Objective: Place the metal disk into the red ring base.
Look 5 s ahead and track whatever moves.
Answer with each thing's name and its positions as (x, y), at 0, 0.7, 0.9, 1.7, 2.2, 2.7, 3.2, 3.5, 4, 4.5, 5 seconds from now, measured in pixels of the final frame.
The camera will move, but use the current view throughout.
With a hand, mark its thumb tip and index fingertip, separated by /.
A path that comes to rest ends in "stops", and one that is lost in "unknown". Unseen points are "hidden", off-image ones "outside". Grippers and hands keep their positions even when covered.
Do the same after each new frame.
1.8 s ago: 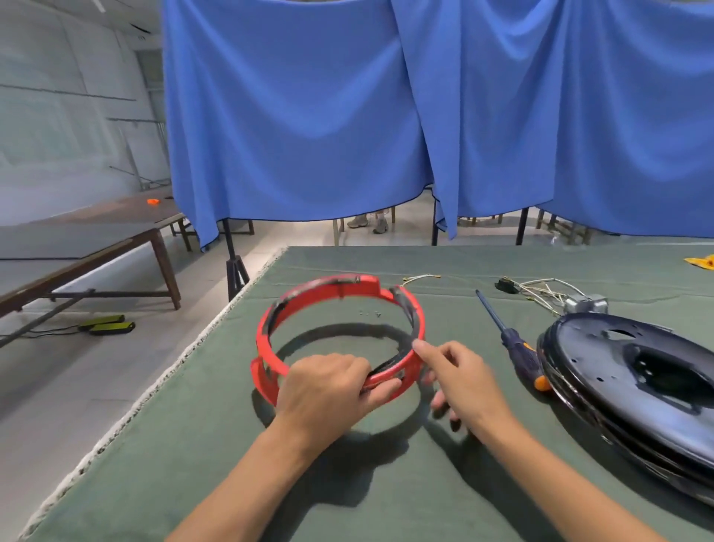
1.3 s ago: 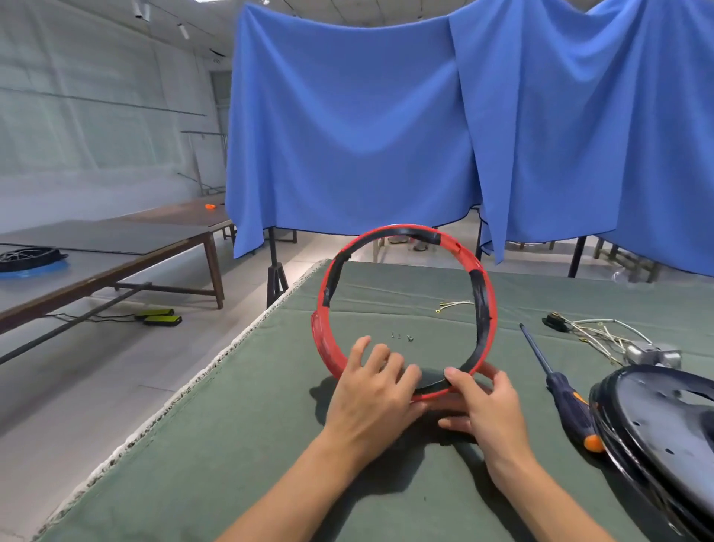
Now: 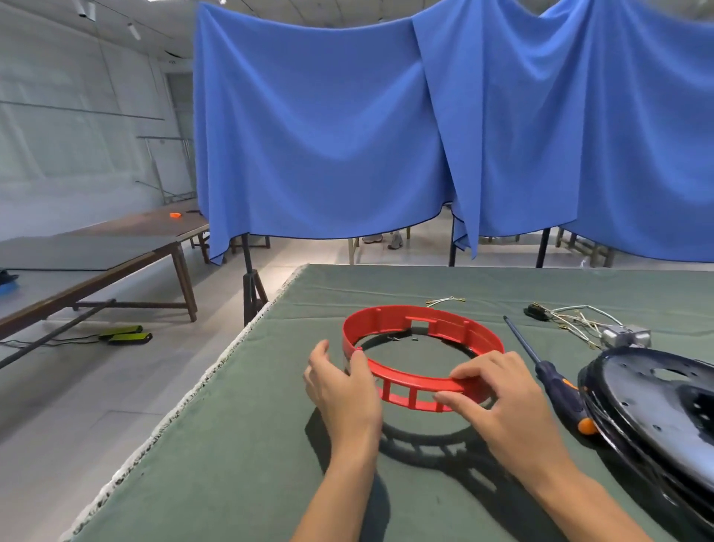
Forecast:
red plastic ring base: (423, 356) (421, 355) (415, 389) (413, 404) (414, 416) (414, 416) (414, 416) (414, 416) (415, 406) (433, 394) (382, 355)
black-rimmed metal disk: (675, 419) (675, 419) (675, 419) outside (475, 343) (437, 289) (412, 327) (412, 343) (430, 323) (464, 314) (496, 301)
left hand: (350, 347)/(326, 337) (401, 372)/(408, 378) (451, 429)/(440, 436) (486, 457)/(449, 469) (388, 332)/(386, 342) (328, 332)/(349, 344) (321, 333)/(328, 336) (312, 328)/(324, 308) (324, 385)/(305, 405) (326, 363)/(328, 366) (273, 325)/(299, 347)
right hand: (436, 394)/(448, 383) (451, 427)/(453, 411) (459, 464)/(455, 445) (621, 457)/(666, 411) (476, 457)/(450, 371) (431, 383)/(423, 301) (504, 330)/(456, 325) (488, 335)/(491, 340) (525, 328)/(517, 326) (560, 340)/(555, 344) (574, 340)/(569, 345)

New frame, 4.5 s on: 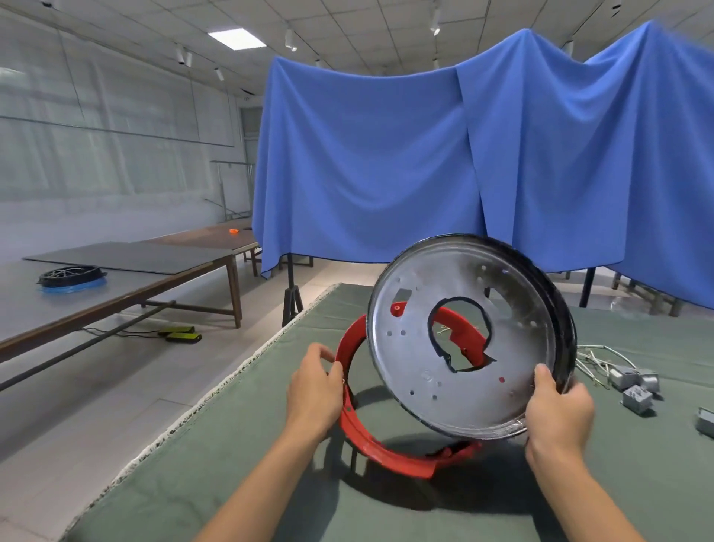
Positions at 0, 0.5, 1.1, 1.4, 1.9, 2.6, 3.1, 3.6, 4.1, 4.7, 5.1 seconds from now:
red plastic ring base: (415, 391) (375, 353) (372, 358) (361, 364) (379, 363) (407, 366) (416, 366) (422, 375) (432, 377) (430, 369) (414, 381)
black-rimmed metal disk: (469, 336) (500, 326) (495, 328) (479, 335) (450, 360) (423, 374) (426, 371) (430, 376) (436, 382) (436, 398) (417, 386)
left hand: (334, 360)/(336, 362) (295, 323)/(314, 344) (290, 313)/(308, 334) (282, 322)/(299, 345) (315, 308)/(328, 328) (324, 305)/(338, 334) (329, 303)/(365, 314) (353, 366)/(365, 327) (361, 350)/(374, 316) (370, 355)/(370, 319) (347, 360)/(355, 343)
right hand: (543, 364)/(540, 367) (557, 365)/(556, 371) (559, 373)/(556, 372) (552, 372)/(545, 373) (535, 364)/(525, 366) (504, 364)/(494, 374) (504, 367)/(499, 373) (494, 362)/(508, 356) (503, 356)/(503, 375) (518, 355)/(525, 393) (479, 345)/(497, 345)

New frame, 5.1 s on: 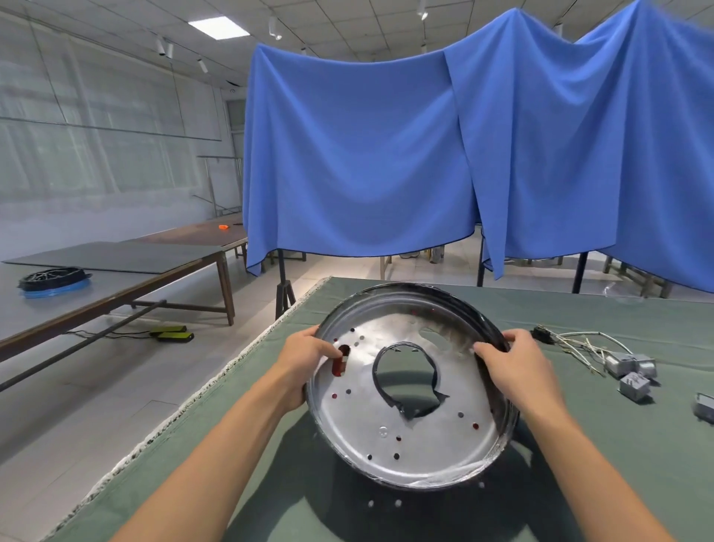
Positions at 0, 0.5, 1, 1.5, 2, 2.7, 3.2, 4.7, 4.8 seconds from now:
red plastic ring base: (408, 380) (424, 404) (425, 434) (415, 446) (436, 446) stops
black-rimmed metal disk: (411, 386) (419, 409) (421, 406) (411, 410) (417, 408) (414, 408) (412, 409) (433, 390) (431, 400)
left hand: (337, 359)/(346, 342) (353, 360)/(352, 359) (346, 354)/(351, 355) (327, 368)/(332, 361) (318, 366)/(328, 370) (351, 372)/(331, 376) (346, 376)/(325, 378) (359, 358)/(346, 363) (360, 375)/(344, 374)
right hand: (475, 340)/(494, 339) (467, 361)/(481, 365) (495, 373)/(501, 383) (482, 372)/(472, 366) (488, 370)/(480, 358) (477, 379)/(484, 389) (461, 375)/(492, 388) (504, 350)/(505, 357) (499, 371)/(501, 380)

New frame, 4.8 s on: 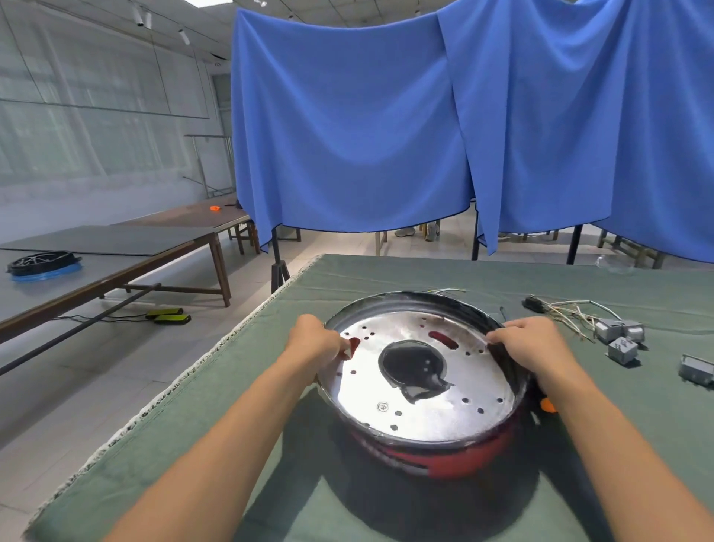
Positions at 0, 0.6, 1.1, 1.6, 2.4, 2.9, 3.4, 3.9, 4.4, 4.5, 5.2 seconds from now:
black-rimmed metal disk: (419, 370) (417, 371) (411, 357) (427, 343) (398, 332) (386, 310) (400, 304) (404, 318) (403, 305) (406, 319) (453, 301)
left hand: (350, 348)/(332, 347) (345, 353)/(326, 355) (331, 339)/(324, 352) (325, 325)/(323, 328) (308, 300)/(305, 325) (297, 292)/(304, 309) (298, 275)/(327, 311) (306, 281)/(335, 301) (303, 264)/(327, 295) (314, 256)/(329, 287) (369, 301)/(369, 289)
right hand: (486, 339)/(489, 349) (483, 335)/(485, 339) (474, 296)/(470, 303) (494, 297)/(478, 284) (494, 297)/(483, 309) (471, 321)/(464, 313) (486, 324)/(487, 308) (495, 327)/(486, 318) (495, 322)/(487, 312) (500, 317)/(489, 313) (554, 317)/(549, 321)

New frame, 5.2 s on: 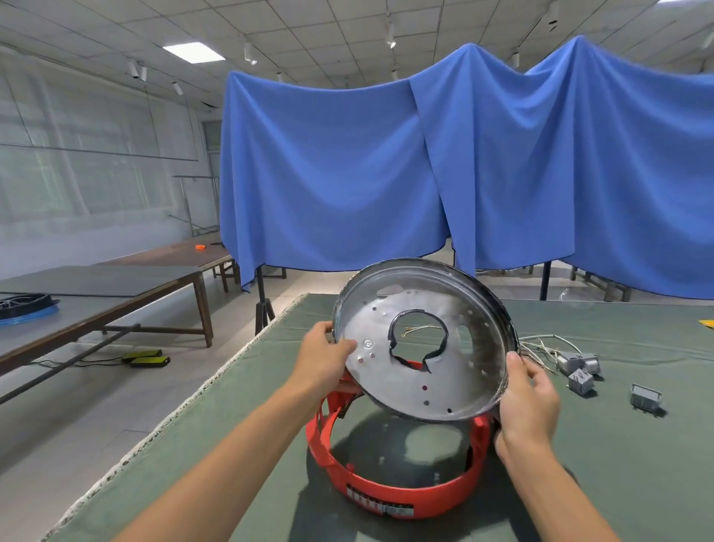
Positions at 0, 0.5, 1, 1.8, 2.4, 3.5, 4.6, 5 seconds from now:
red plastic ring base: (399, 441) (399, 441) (399, 441) (399, 441) (399, 441) (396, 400) (397, 451) (397, 451)
black-rimmed metal disk: (424, 340) (401, 393) (398, 401) (390, 421) (399, 430) (398, 395) (376, 419) (384, 423)
left hand: (348, 341)/(348, 330) (328, 317)/(335, 324) (312, 336)/(315, 349) (301, 386)/(305, 399) (308, 392)/(313, 400) (309, 344)/(319, 346) (306, 382)/(308, 381) (309, 384)/(313, 387)
right hand: (513, 353)/(510, 356) (473, 359)/(482, 355) (472, 374)/(468, 368) (470, 381)/(471, 385) (477, 389)/(460, 378) (469, 351)/(470, 343) (450, 372)/(449, 368) (457, 385)/(458, 383)

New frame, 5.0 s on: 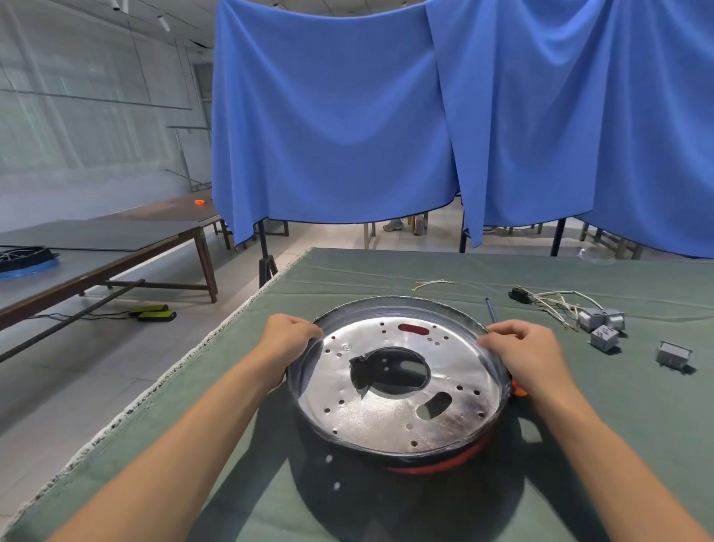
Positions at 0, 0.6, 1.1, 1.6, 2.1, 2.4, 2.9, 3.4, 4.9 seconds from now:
red plastic ring base: (413, 405) (408, 385) (397, 378) (398, 388) (397, 389) (392, 412) stops
black-rimmed metal disk: (397, 377) (415, 374) (426, 365) (431, 376) (440, 381) (439, 387) (451, 400) (467, 408) (464, 407)
left hand: (318, 338)/(322, 340) (310, 320)/(315, 335) (324, 305)/(320, 304) (337, 312)/(331, 300) (345, 305)/(345, 304) (346, 317)/(343, 317) (347, 340)/(350, 344) (354, 349)/(356, 354) (350, 349)/(343, 348)
right hand: (476, 340)/(478, 337) (489, 326)/(491, 317) (496, 327)/(502, 317) (499, 334)/(505, 326) (503, 338)/(510, 332) (509, 342)/(508, 342) (513, 347)/(515, 346) (547, 355)/(537, 361) (453, 336)/(475, 310)

